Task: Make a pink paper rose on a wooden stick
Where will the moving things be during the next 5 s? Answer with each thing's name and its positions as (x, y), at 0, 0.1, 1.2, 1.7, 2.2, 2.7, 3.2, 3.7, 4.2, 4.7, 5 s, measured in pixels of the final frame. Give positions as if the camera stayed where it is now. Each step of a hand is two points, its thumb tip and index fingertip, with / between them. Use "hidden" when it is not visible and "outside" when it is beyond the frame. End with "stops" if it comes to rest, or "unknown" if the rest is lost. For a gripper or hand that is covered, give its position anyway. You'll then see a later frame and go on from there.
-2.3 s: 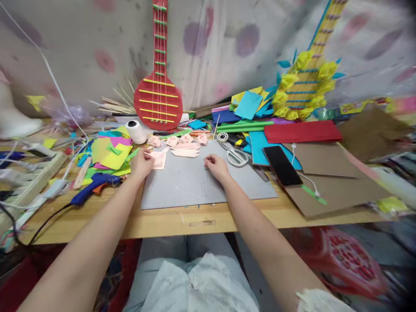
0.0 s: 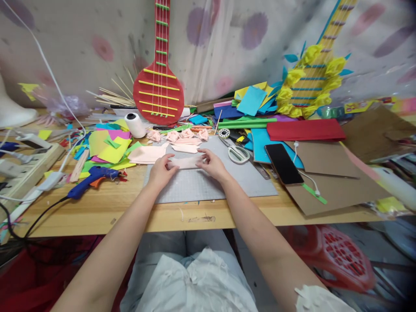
left hand: (178, 166)/(174, 156) (177, 165)/(172, 155) (173, 164)/(165, 152) (173, 164)/(171, 160) (177, 165)/(173, 164) (180, 167)/(173, 165) (172, 167)/(173, 164) (169, 167)/(170, 156) (165, 166)/(167, 157) (164, 167)/(167, 159) (171, 168)/(172, 158)
right hand: (198, 164)/(198, 152) (199, 163)/(197, 151) (198, 162)/(200, 157) (197, 161)/(199, 159) (188, 163)/(198, 157) (203, 162)/(199, 155) (195, 163)/(194, 155) (194, 165)/(192, 153) (195, 164)/(190, 159) (197, 166)/(190, 156) (196, 166)/(189, 154)

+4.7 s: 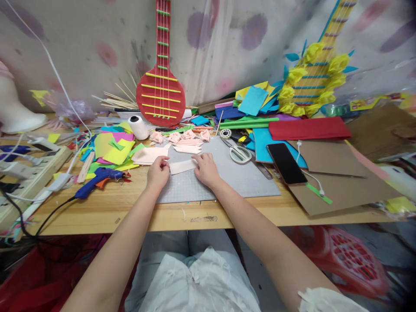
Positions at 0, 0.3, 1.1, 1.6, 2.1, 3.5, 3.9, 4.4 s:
pale pink paper strip: (182, 166) (184, 166) (184, 168) (188, 157) (185, 162) stops
left hand: (166, 168)/(169, 159) (173, 169)/(174, 159) (184, 164)/(183, 155) (183, 156)/(181, 147) (181, 170)/(182, 163) (187, 168)/(184, 170) stops
right hand: (198, 166)/(192, 157) (197, 167)/(190, 155) (195, 164)/(189, 163) (193, 170)/(187, 169) (193, 168)/(189, 160) (189, 165)/(190, 160) (189, 165)/(189, 161) (198, 162)/(195, 156)

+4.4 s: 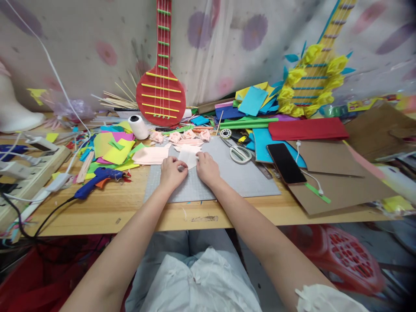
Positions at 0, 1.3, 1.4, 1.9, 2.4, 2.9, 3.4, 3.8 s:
left hand: (186, 168)/(186, 167) (186, 169)/(187, 169) (187, 170)/(189, 170) (185, 165)/(185, 155) (188, 164)/(185, 152) (189, 165)/(187, 163) stops
right hand: (198, 161)/(196, 156) (194, 165)/(191, 161) (194, 166)/(190, 161) (193, 168)/(190, 162) (195, 168)/(190, 161) (195, 167)/(192, 162) (195, 168)/(192, 163) (196, 163)/(190, 159)

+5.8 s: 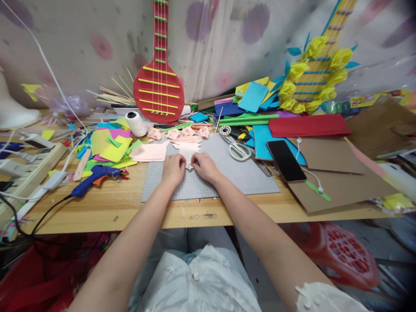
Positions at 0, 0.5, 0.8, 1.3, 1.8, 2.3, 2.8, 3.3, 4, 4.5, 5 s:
left hand: (184, 163)/(185, 162) (186, 166)/(187, 165) stops
right hand: (194, 164)/(192, 164) (194, 164)/(192, 164) (193, 164)/(192, 164) (193, 164)/(192, 163) (193, 163)/(191, 163) (192, 165)/(190, 161) (197, 162)/(197, 152) (192, 168)/(189, 156) (192, 169)/(191, 153) (193, 165)/(190, 161) (191, 166)/(189, 166)

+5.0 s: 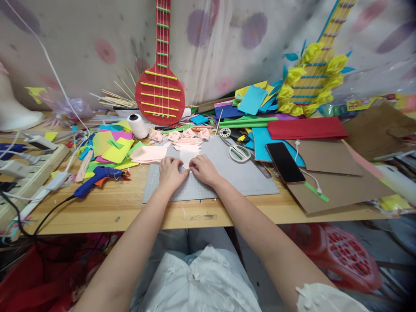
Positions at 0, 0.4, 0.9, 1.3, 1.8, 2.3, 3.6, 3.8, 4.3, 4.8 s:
left hand: (188, 170)/(182, 165) (189, 170)/(184, 168) (187, 169)/(179, 161) (186, 169)/(182, 167) (176, 157)/(174, 150) (185, 153)/(186, 153) (181, 165)/(180, 157) (181, 169)/(182, 166) (183, 171)/(184, 170) (182, 171)/(185, 170)
right hand: (192, 167)/(189, 167) (191, 167)/(188, 168) (192, 167)/(188, 168) (191, 167)/(188, 167) (202, 159)/(197, 156) (210, 154)/(208, 151) (192, 168)/(187, 169) (191, 165)/(186, 163) (189, 165)/(188, 164) (195, 170)/(189, 165)

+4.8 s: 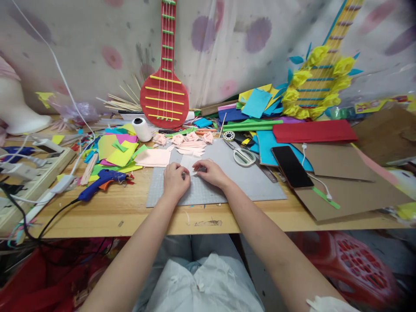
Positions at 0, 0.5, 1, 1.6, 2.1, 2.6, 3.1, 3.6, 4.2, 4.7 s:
left hand: (186, 174)/(188, 173) (187, 173)/(187, 174) (188, 171)/(186, 174) (192, 170)/(190, 170) (192, 169)/(191, 169) (181, 169)/(184, 161) (181, 174)/(188, 165) (190, 173)/(189, 161) (185, 171)/(190, 163) (184, 168)/(183, 160)
right hand: (199, 173)/(193, 168) (194, 168)/(191, 160) (194, 168)/(192, 160) (194, 167)/(192, 158) (199, 165)/(196, 158) (203, 163)/(198, 158) (201, 167)/(196, 164) (200, 166)/(195, 159) (197, 169)/(191, 162) (190, 169)/(191, 162)

